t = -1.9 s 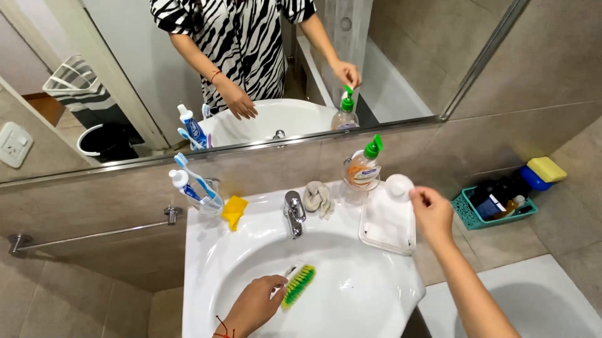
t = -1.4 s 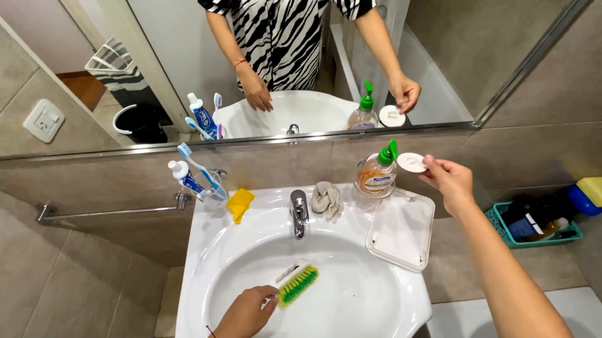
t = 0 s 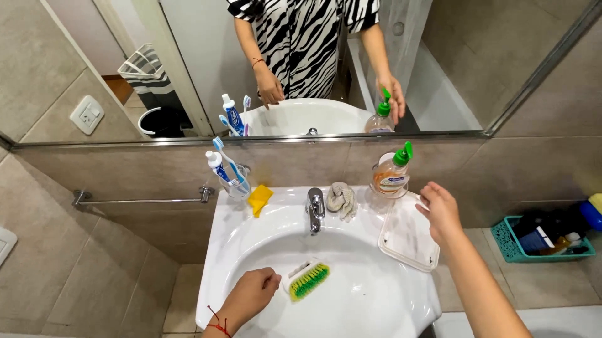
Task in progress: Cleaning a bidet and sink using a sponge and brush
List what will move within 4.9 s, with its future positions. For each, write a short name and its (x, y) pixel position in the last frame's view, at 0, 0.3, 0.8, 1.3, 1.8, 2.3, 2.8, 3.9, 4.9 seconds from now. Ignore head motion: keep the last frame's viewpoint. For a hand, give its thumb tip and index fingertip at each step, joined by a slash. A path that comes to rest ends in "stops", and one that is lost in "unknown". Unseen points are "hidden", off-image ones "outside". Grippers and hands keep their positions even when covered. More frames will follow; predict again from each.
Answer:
yellow cleaning cloth: (259, 199) (259, 199) (259, 199) (259, 199) (259, 199) (256, 200) (266, 242) (300, 273) (282, 256)
left hand: (277, 276)/(267, 292) (285, 265)/(265, 282) (286, 307)/(311, 291) (256, 304)/(271, 276) (242, 305)/(249, 297) (237, 308)/(244, 299) (258, 268)/(251, 252) (297, 254)/(293, 244) (257, 242)/(255, 247)
right hand: (423, 189)/(425, 183) (419, 246)/(394, 220) (372, 313)/(350, 284) (350, 320)/(348, 299) (326, 288)/(319, 281) (247, 221)/(247, 208) (278, 252)/(278, 245) (307, 272)/(299, 274) (307, 259)/(305, 247)

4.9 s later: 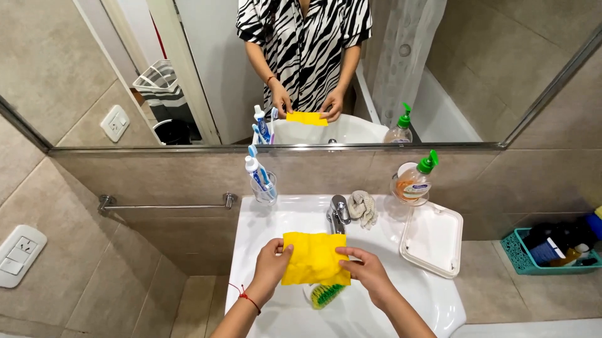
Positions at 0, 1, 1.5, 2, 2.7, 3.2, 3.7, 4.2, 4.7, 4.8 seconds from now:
yellow cleaning cloth: (315, 259) (276, 229) stops
left hand: (290, 246)/(288, 250) (258, 241)/(255, 236) (297, 280)/(298, 268) (295, 270)/(295, 264) (298, 302)/(291, 259) (294, 286)/(285, 260) (296, 276)/(290, 261) (294, 297)/(290, 283) (291, 314)/(289, 303) (291, 317)/(289, 306)
right hand: (341, 262)/(337, 250) (310, 256)/(302, 247) (377, 282)/(365, 273) (386, 289)/(370, 279) (360, 302)/(366, 280) (368, 283)/(368, 275) (357, 290)/(365, 270) (383, 286)/(380, 279) (360, 219)/(370, 221) (364, 219)/(370, 221)

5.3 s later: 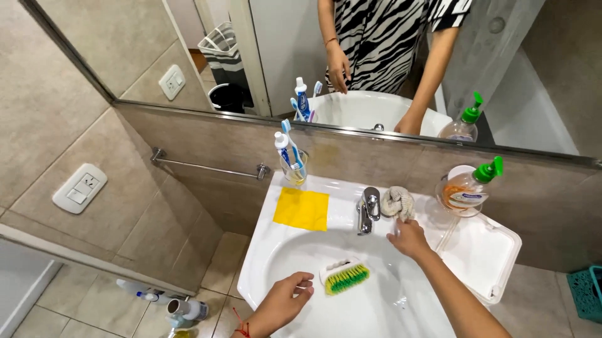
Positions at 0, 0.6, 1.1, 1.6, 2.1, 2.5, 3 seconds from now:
off-white woven rag: (398, 204) (408, 239) (397, 254) (361, 260) (254, 224) (258, 263) (251, 257)
left hand: (310, 289)/(312, 279) (322, 271)/(323, 258) (375, 256)/(373, 240) (352, 224)/(352, 224) (253, 193)/(258, 189) (240, 251)/(241, 253) (263, 236)/(265, 224)
right hand: (387, 234)/(394, 219) (439, 203)/(435, 195) (446, 226)/(447, 206) (455, 240)/(452, 227) (343, 215)/(343, 207) (317, 273)/(310, 272) (319, 267)/(316, 266)

